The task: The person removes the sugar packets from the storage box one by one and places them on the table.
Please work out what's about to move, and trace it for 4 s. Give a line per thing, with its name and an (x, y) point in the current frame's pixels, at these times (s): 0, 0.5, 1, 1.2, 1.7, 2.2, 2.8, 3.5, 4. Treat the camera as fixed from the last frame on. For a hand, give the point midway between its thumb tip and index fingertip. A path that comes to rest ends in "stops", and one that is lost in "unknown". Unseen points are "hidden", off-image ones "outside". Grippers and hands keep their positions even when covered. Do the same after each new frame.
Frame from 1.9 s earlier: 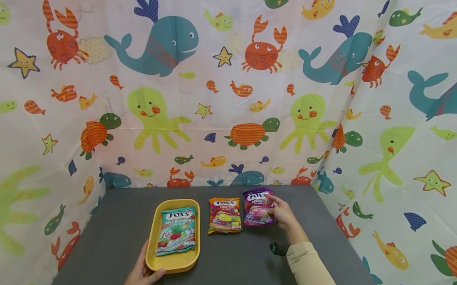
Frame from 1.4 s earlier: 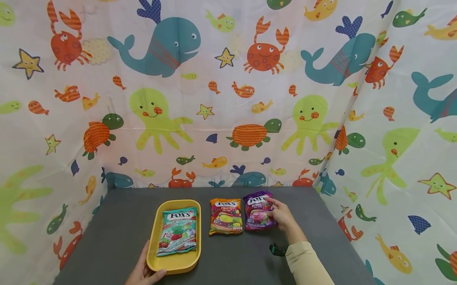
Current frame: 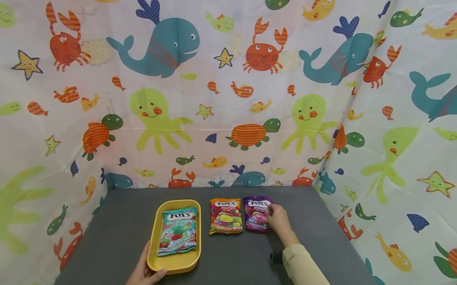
right hand: (270, 211) (270, 210) (261, 205) (251, 206) (234, 210) (218, 212) (198, 219) (186, 219) (179, 218)

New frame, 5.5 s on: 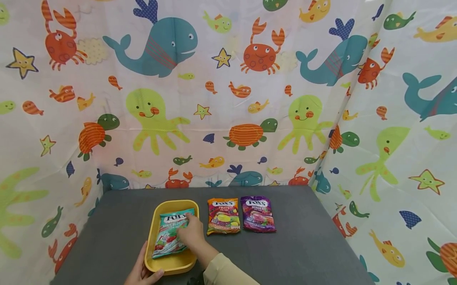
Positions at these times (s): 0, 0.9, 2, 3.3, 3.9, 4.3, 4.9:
teal Fox's mint candy packet: (174, 233) (172, 236) (178, 227) (214, 228) (223, 242) (224, 252) (225, 258)
right hand: (183, 221) (179, 224) (189, 214) (225, 214) (233, 229) (234, 240) (234, 246)

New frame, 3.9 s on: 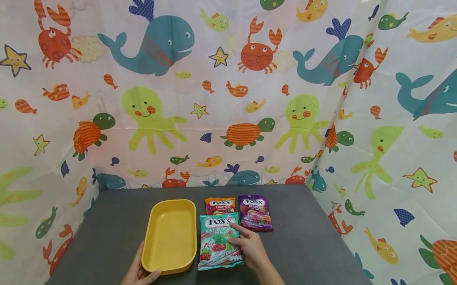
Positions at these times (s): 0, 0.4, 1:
teal Fox's mint candy packet: (220, 241) (222, 252) (223, 257)
right hand: (231, 228) (232, 239) (232, 245)

